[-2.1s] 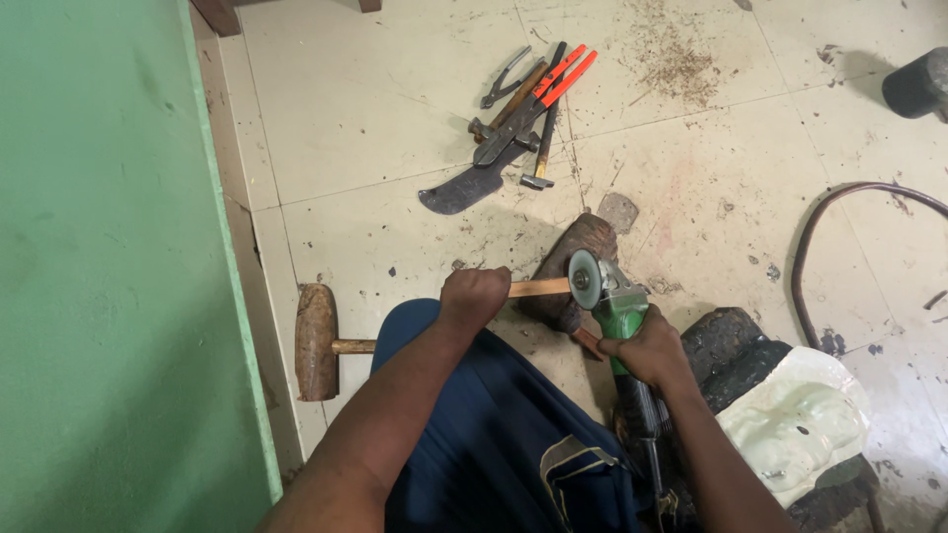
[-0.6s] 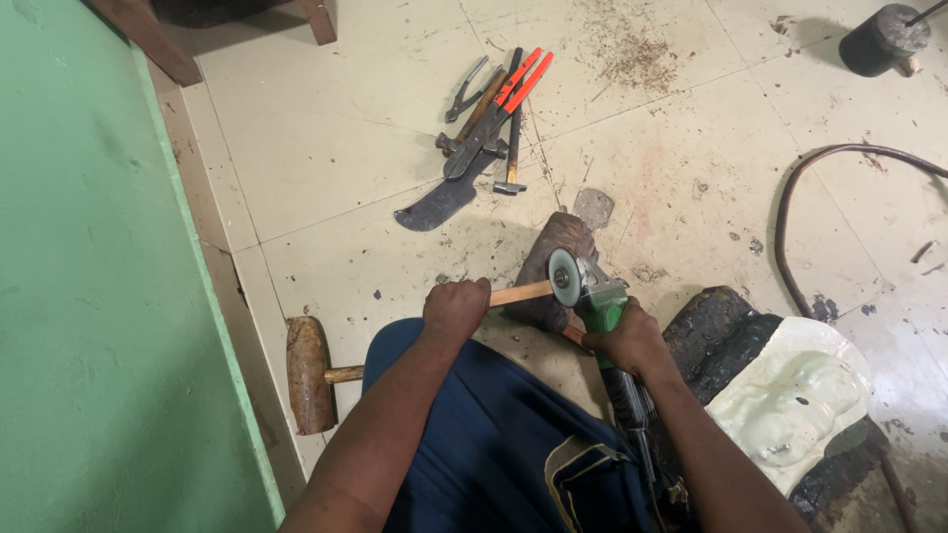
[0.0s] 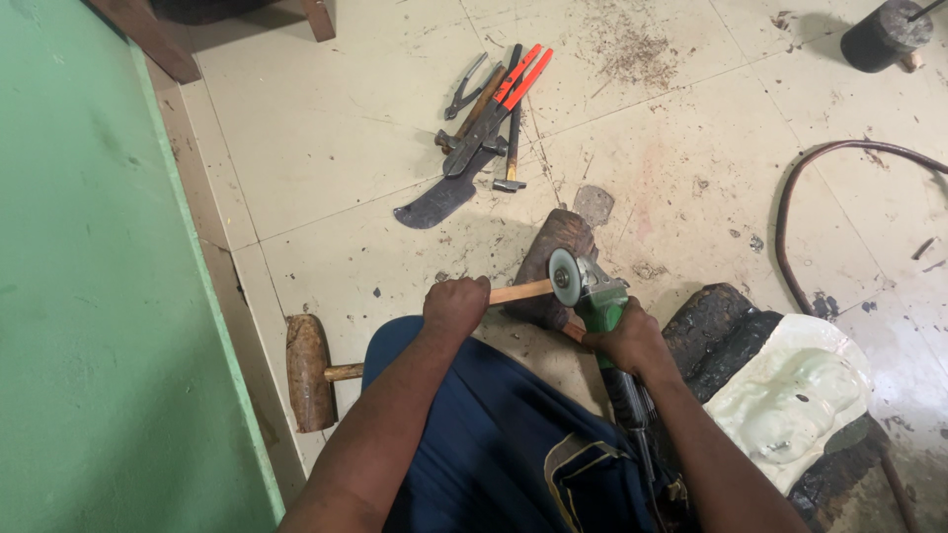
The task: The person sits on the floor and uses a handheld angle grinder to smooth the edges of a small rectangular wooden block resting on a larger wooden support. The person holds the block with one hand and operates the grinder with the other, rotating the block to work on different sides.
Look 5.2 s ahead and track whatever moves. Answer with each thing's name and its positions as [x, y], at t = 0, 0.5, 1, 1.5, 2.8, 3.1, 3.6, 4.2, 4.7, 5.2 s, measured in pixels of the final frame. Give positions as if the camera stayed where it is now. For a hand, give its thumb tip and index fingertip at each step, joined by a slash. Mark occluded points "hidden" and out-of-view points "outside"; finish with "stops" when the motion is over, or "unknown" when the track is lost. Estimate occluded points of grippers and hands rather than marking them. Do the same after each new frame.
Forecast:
green angle grinder: [601, 315] [600, 319] [599, 319] [600, 324] [597, 323] [597, 324] [616, 329] [642, 325] [624, 321] [612, 313]
right hand: [584, 342]/[623, 311] [583, 347]/[622, 314] [584, 345]/[621, 313] [584, 351]/[623, 317] [582, 351]/[620, 319] [581, 352]/[620, 320] [594, 353]/[619, 326] [621, 350]/[640, 328] [604, 347]/[632, 317] [595, 340]/[629, 310]

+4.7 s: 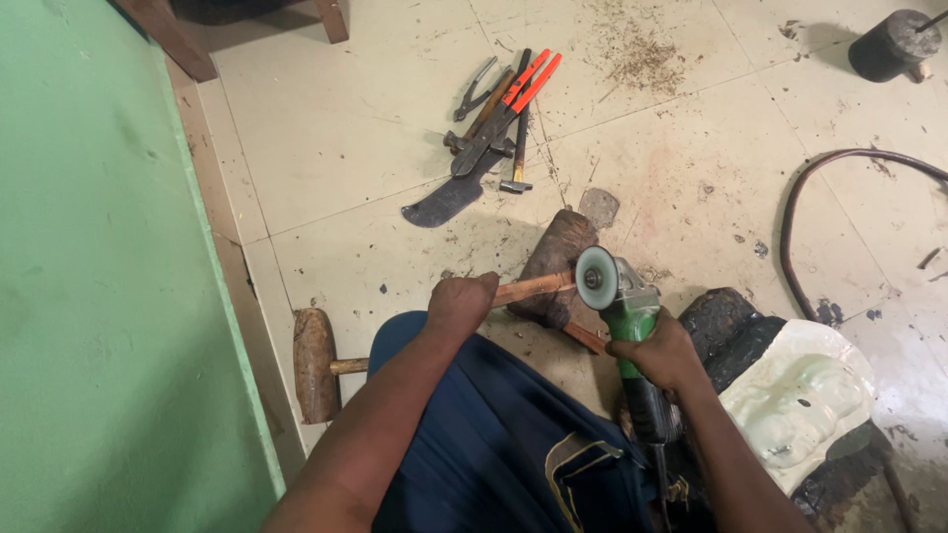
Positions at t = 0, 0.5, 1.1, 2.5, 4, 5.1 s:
green angle grinder: [631, 323] [620, 315] [617, 315] [614, 310] [645, 329] [636, 329]
left hand: [482, 293]/[483, 291] [493, 281]/[489, 289] [491, 282]/[488, 290] [489, 286]/[487, 292] [495, 317]/[503, 279] [502, 308]/[488, 287]
right hand: [610, 348]/[640, 319] [602, 342]/[637, 312] [602, 343]/[635, 315] [599, 340]/[639, 315] [620, 355]/[643, 340] [615, 355]/[655, 327]

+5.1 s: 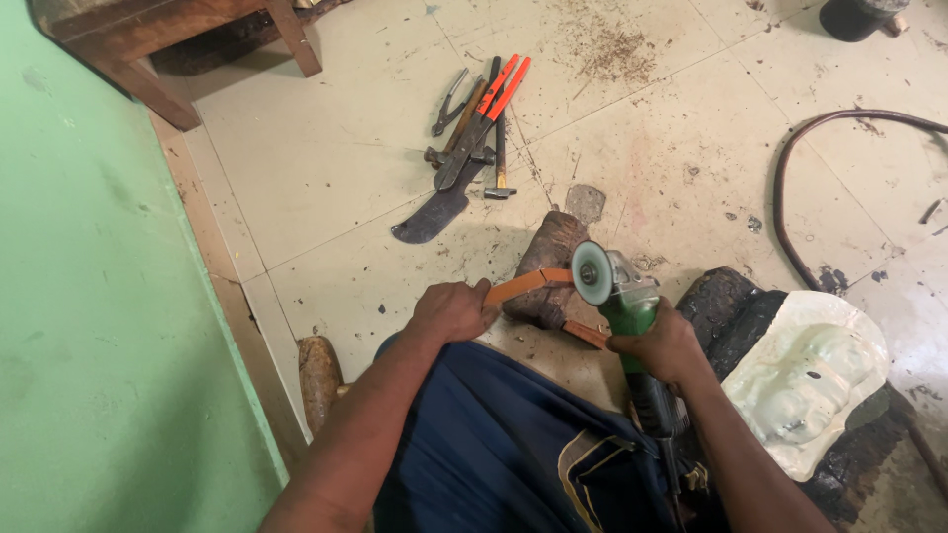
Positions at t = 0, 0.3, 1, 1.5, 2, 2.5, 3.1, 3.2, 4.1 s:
green angle grinder: [630, 315] [606, 309] [596, 301] stops
left hand: [493, 313]/[478, 294] [483, 334]/[475, 308] [466, 320]/[476, 302] stops
right hand: [612, 345]/[649, 311] [591, 342]/[626, 303] [590, 334]/[620, 300] stops

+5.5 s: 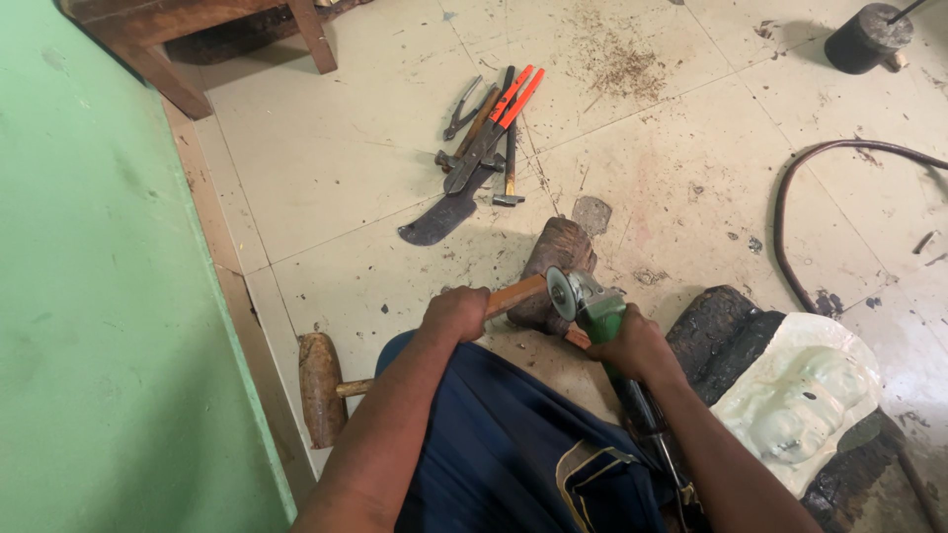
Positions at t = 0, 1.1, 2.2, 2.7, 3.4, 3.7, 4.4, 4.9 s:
left hand: [472, 323]/[481, 306] [480, 303]/[480, 309] stops

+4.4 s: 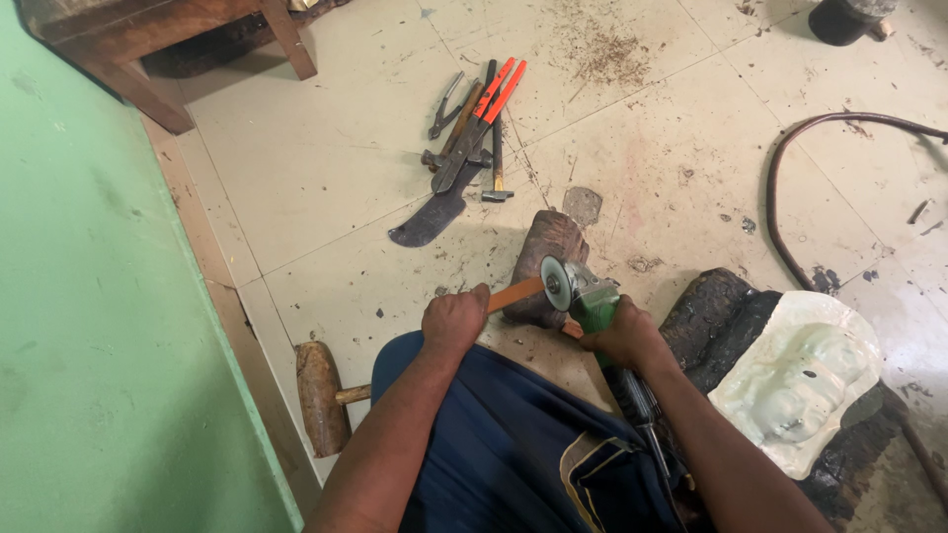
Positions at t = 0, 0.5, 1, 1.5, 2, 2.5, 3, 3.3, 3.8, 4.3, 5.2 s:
green angle grinder: [595, 314] [594, 317] [594, 317] [594, 320] [616, 333] [662, 326] [659, 323] [673, 320] [702, 321] [719, 317] [742, 319]
long bent orange-brown wooden strip: [514, 292] [513, 294] [513, 294] [513, 293] [512, 292] [510, 295] [510, 291] [492, 250] [493, 284] [494, 295] [486, 287]
left hand: [474, 303]/[472, 305] [474, 302]/[472, 305] [473, 302]/[472, 305] [473, 302]/[471, 305] [475, 295]/[475, 299] [457, 318]/[471, 293] [475, 311]/[466, 297] [469, 294]/[444, 272] [444, 324]/[456, 296] [450, 322]/[447, 299] [436, 293]/[438, 271]
right hand: [584, 343]/[621, 312] [582, 344]/[619, 312] [582, 346]/[620, 315] [582, 348]/[619, 315] [600, 363]/[625, 335] [644, 341]/[649, 325] [640, 345]/[647, 322] [656, 338]/[660, 323] [681, 336]/[683, 318] [696, 336]/[699, 318] [716, 338]/[719, 321]

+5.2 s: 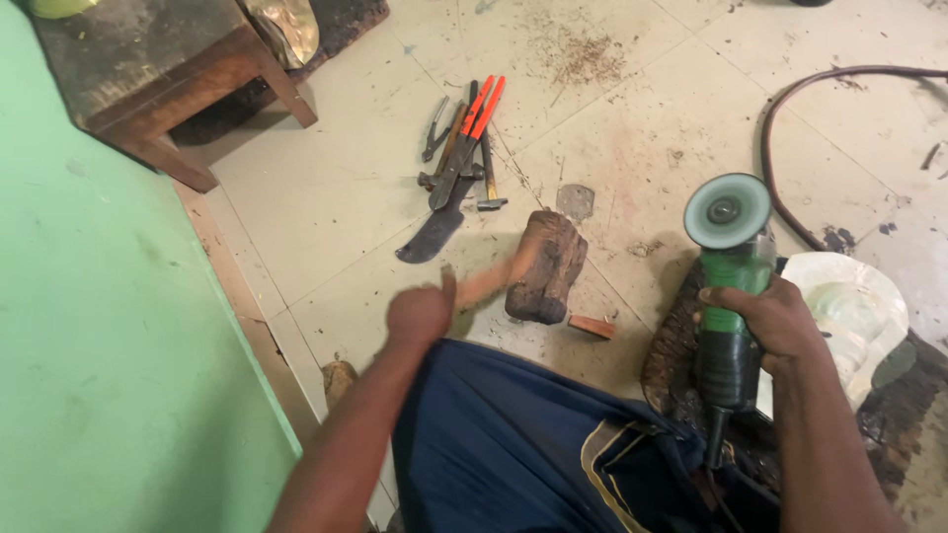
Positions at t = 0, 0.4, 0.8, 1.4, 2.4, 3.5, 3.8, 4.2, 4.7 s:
green angle grinder: [736, 277] [694, 285] [706, 289] [701, 283] [585, 296] [574, 286] [576, 287] [578, 292] [579, 298]
long bent orange-brown wooden strip: [486, 281] [499, 297] [500, 291] [501, 297] [497, 289] stops
left hand: [439, 294]/[439, 272] [451, 302]/[461, 274] [450, 298]/[462, 261] [456, 311]/[474, 261] [458, 301]/[463, 272] [464, 303]/[469, 279] [464, 299]/[468, 278] [462, 305]/[465, 291] [459, 303]/[464, 292]
right hand: [711, 299]/[716, 283] [676, 307]/[684, 283] [680, 308]/[692, 282] [681, 305]/[689, 281] [573, 328]/[604, 290] [562, 313]/[598, 280] [565, 317]/[600, 283] [565, 323]/[603, 286] [569, 328]/[602, 292]

